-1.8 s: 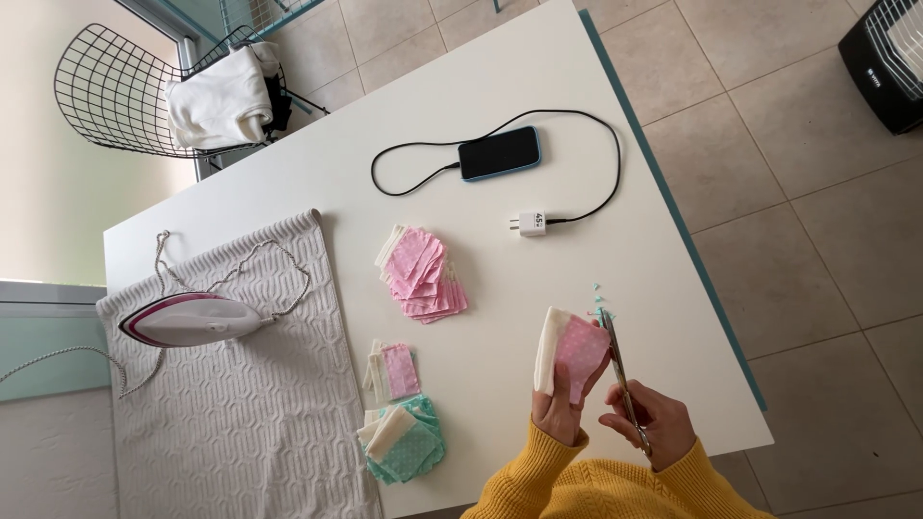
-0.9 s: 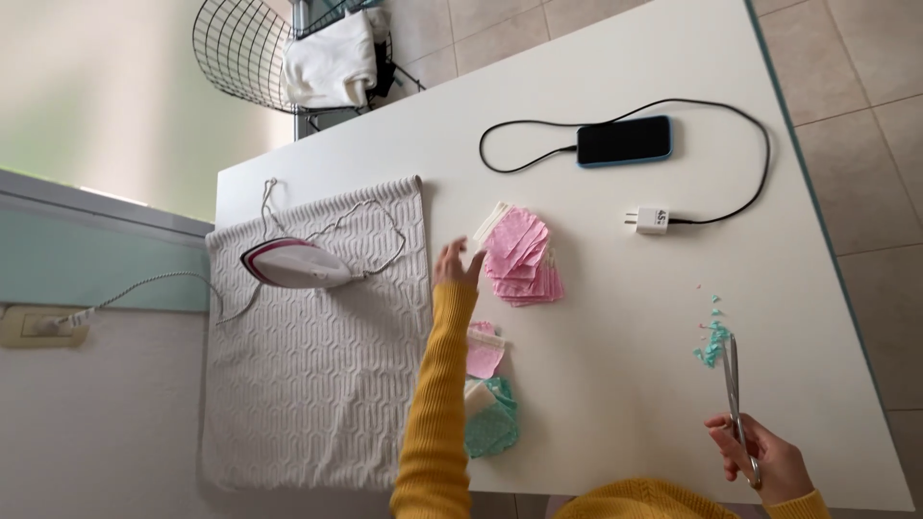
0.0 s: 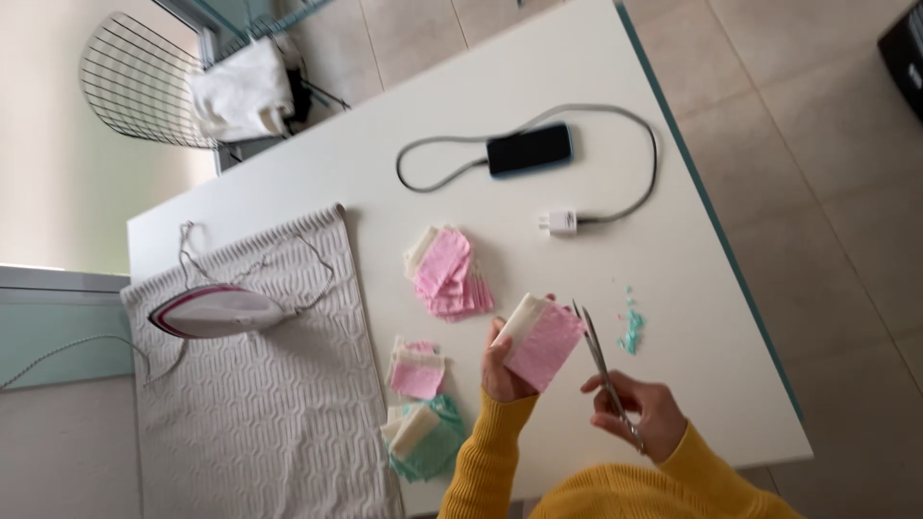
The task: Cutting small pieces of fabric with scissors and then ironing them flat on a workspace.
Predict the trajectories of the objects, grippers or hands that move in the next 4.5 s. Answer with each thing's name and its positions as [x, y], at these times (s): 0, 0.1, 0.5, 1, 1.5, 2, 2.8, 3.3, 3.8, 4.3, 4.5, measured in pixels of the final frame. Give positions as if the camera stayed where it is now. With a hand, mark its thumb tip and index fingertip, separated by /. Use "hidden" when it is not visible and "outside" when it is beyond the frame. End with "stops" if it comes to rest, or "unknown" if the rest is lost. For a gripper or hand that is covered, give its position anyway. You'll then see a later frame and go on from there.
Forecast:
metal scissors: [607, 381] [618, 381] [627, 382] [636, 382] [675, 381] [669, 382] [606, 334] [622, 377] [628, 377] [635, 380] [647, 378]
pink fabric piece with cream band: [539, 342] [561, 347] [583, 349] [591, 353] [427, 361] [416, 367] stops
pink fabric piece with cream band: [438, 259] [438, 259] [438, 259] [438, 259] [438, 259] [436, 245] [496, 288] [577, 351] [593, 356] [591, 366] [527, 366]
left hand: [509, 334]/[509, 333] [525, 341]/[529, 341] [539, 348]/[543, 349] [549, 348]/[550, 347] [422, 342]/[413, 343] [430, 250]/[409, 246] [477, 287]/[480, 290] [533, 350]/[532, 346] [535, 348]/[534, 348] [540, 352]/[540, 353] [495, 347]/[496, 345]
right hand: [591, 418]/[589, 394] [600, 414]/[601, 395] [608, 418]/[612, 400] [614, 414]/[624, 410] [660, 400]/[657, 398] [652, 402]/[653, 400] [587, 359]/[586, 343] [597, 410]/[602, 395] [604, 411]/[611, 399] [611, 413]/[620, 410] [626, 405]/[633, 404]

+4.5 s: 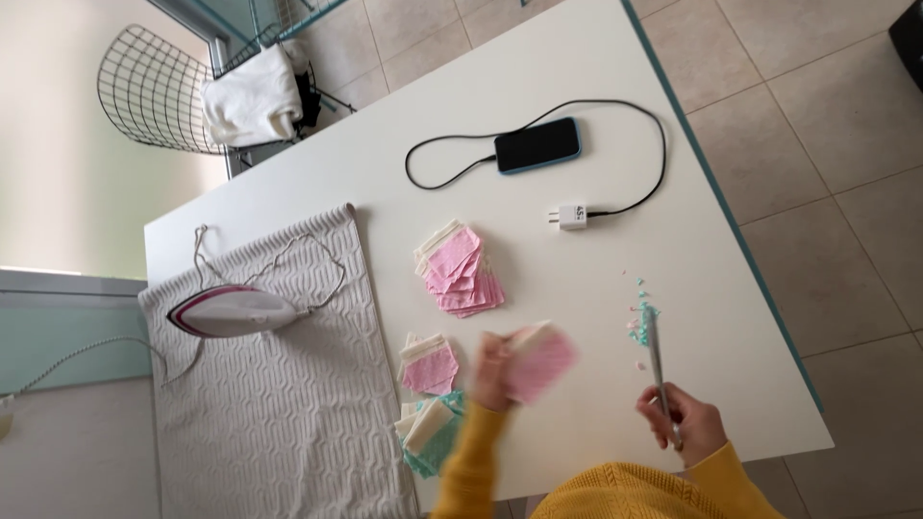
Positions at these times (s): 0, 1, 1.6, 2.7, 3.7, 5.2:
metal scissors: [659, 381] [675, 373] [657, 317] [636, 378] [670, 375] [631, 363]
pink fabric piece with cream band: [538, 362] [422, 367] [422, 367] [422, 367] hidden hidden
pink fabric piece with cream band: [448, 252] [459, 244] [557, 338] [582, 351] [454, 353] [440, 357]
pink fabric piece with cream band: hidden hidden [442, 261] [442, 261] [442, 261] [571, 326]
left hand: [506, 349]/[507, 348] [451, 242]/[442, 241] [523, 326]/[539, 316] [574, 363]/[570, 334] [448, 346]/[445, 336] [513, 320]/[560, 293]
right hand: [638, 408]/[646, 407] [659, 387]/[652, 386] [604, 348]/[624, 340] [610, 412]/[623, 393] [652, 394]/[655, 398] [608, 400]/[613, 385]

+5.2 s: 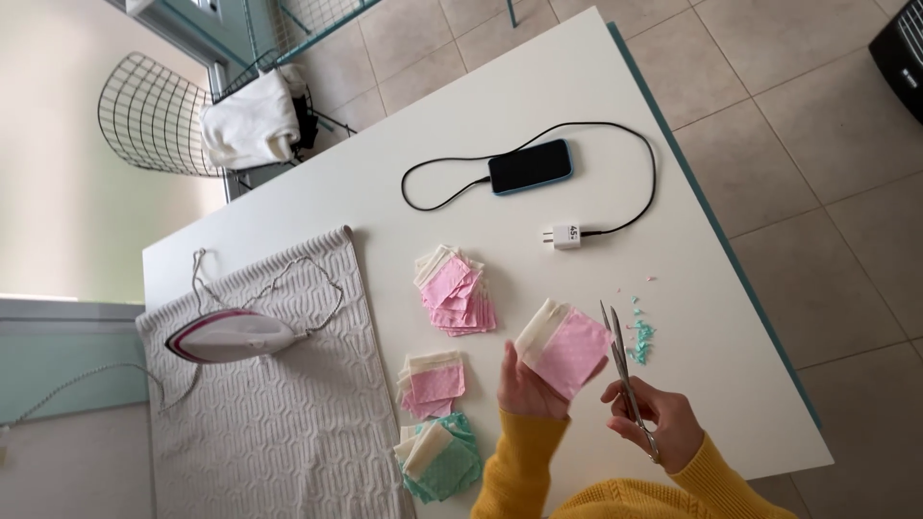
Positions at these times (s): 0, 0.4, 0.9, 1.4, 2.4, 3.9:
metal scissors: [626, 381] [649, 406] [651, 403] [655, 404] [673, 400] [633, 402]
pink fabric piece with cream band: [564, 347] [580, 364] [589, 366] [592, 367] [430, 377] [430, 377]
pink fabric piece with cream band: [443, 275] [443, 275] [443, 275] [443, 275] [451, 272] [577, 380]
left hand: [506, 342]/[553, 313] [543, 351]/[571, 326] [557, 358]/[576, 326] [557, 355]/[579, 324] [445, 264]/[427, 264] [556, 368]/[578, 336]
right hand: [605, 419]/[609, 404] [628, 445]/[631, 423] [628, 438]/[641, 423] [630, 437]/[648, 430] [652, 426]/[668, 426] [612, 438]/[630, 430]

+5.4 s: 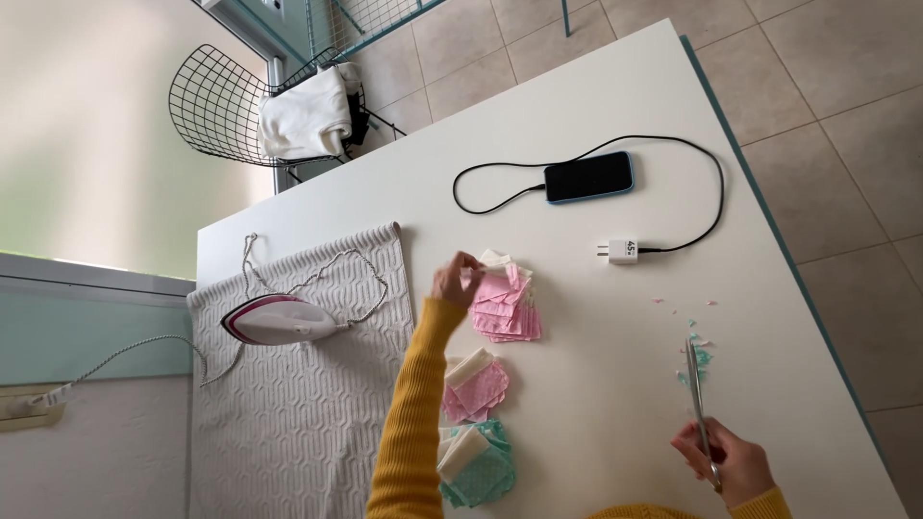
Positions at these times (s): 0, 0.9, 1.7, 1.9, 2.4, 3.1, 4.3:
metal scissors: [699, 415] [610, 449] [680, 436] [681, 438] [689, 443] [693, 433] [647, 411]
pink fabric piece with cream band: [490, 280] [593, 378] [624, 396] [624, 398] [632, 399] [586, 378] [458, 395]
pink fabric piece with cream band: hidden [484, 284] [484, 284] [484, 284] [484, 284] [484, 284] [509, 301]
left hand: [482, 272]/[478, 268] [553, 381]/[598, 363] [613, 411]/[618, 386] [612, 409]/[616, 387] [622, 408]/[627, 400] [578, 394]/[576, 376] [478, 301]/[492, 284]
right hand: [676, 441]/[686, 438] [607, 420]/[620, 420] [652, 475]/[666, 457] [654, 472]/[672, 458] [662, 476]/[680, 463] [669, 463]/[684, 465] [629, 439]/[639, 441]

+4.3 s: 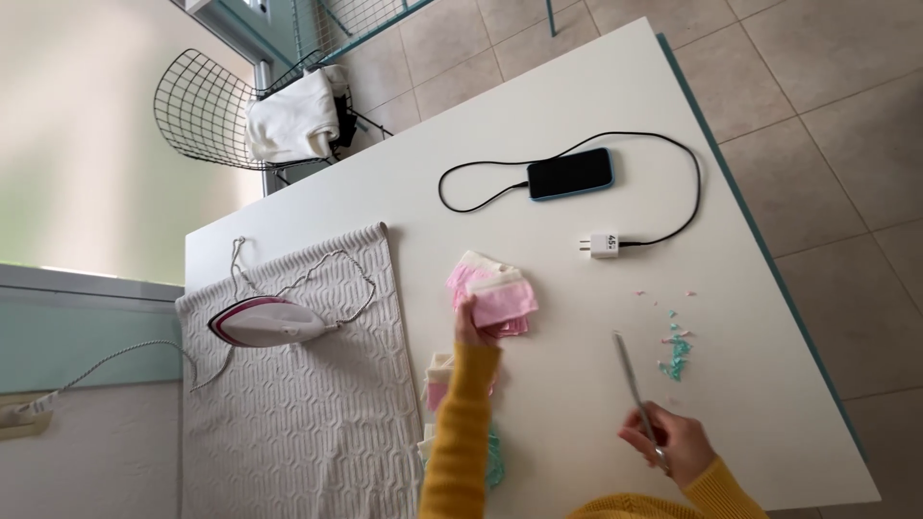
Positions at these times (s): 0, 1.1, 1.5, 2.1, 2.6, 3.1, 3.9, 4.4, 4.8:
metal scissors: [639, 404] [646, 403] [690, 410] [697, 413] [678, 411] [656, 428] [666, 424] [658, 410] [668, 411]
pink fabric piece with cream band: [500, 296] [594, 366] [566, 370] [463, 397] stops
pink fabric piece with cream band: hidden [485, 285] [485, 285] [485, 285] [486, 272] [485, 278] [589, 353] [615, 369] [632, 374]
left hand: [471, 297]/[484, 280] [556, 393]/[542, 372] [535, 385]/[531, 380] [459, 277]/[443, 270] [471, 268]/[449, 264] [473, 305]/[476, 285] [589, 365]/[582, 339] [608, 379]/[605, 351] [616, 382]/[613, 355]
right hand: [621, 431]/[632, 433] [619, 437]/[634, 429] [661, 437]/[669, 437] [675, 442]/[686, 441] [659, 429]/[669, 435] [660, 438]/[648, 438] [641, 458]/[648, 432] [636, 442]/[650, 433] [645, 439]/[658, 438]

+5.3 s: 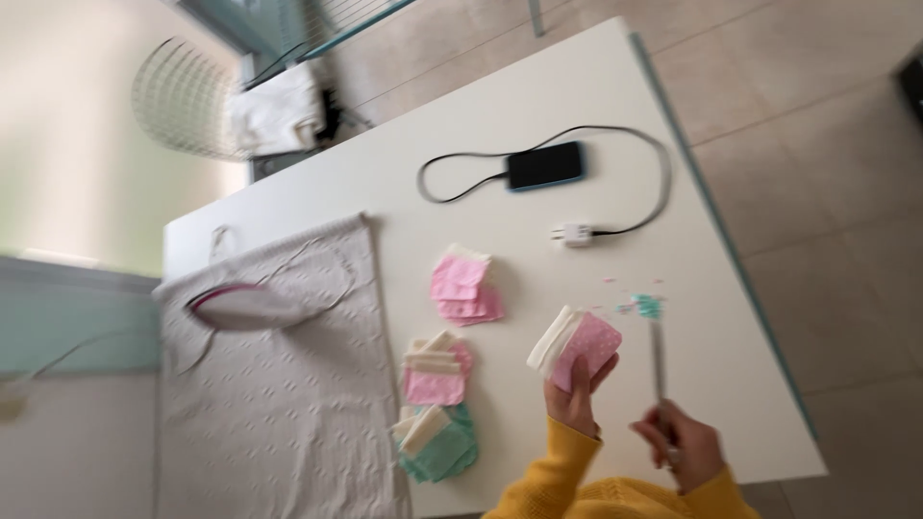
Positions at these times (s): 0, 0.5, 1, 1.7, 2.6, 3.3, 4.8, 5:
metal scissors: [660, 394] [676, 404] [684, 401] [578, 375] [604, 386] [609, 320] [617, 374] [618, 374]
pink fabric piece with cream band: [575, 347] [428, 366] stops
pink fabric piece with cream band: [460, 272] [460, 272] [467, 259] [541, 277] [540, 292] [567, 310] [546, 326] [550, 328]
left hand: [580, 359]/[575, 332] [439, 343]/[425, 327] [460, 260]/[449, 258] [520, 312]/[517, 285] [515, 319]/[506, 286] [552, 327]/[539, 295] [539, 340]/[539, 318] [542, 340]/[542, 315]
right hand: [633, 429]/[647, 434] [652, 428]/[667, 432] [659, 423]/[672, 427] [565, 416]/[566, 402] [601, 429]/[593, 419] [593, 337]/[604, 319] [593, 409]/[612, 400] [595, 408]/[615, 403]

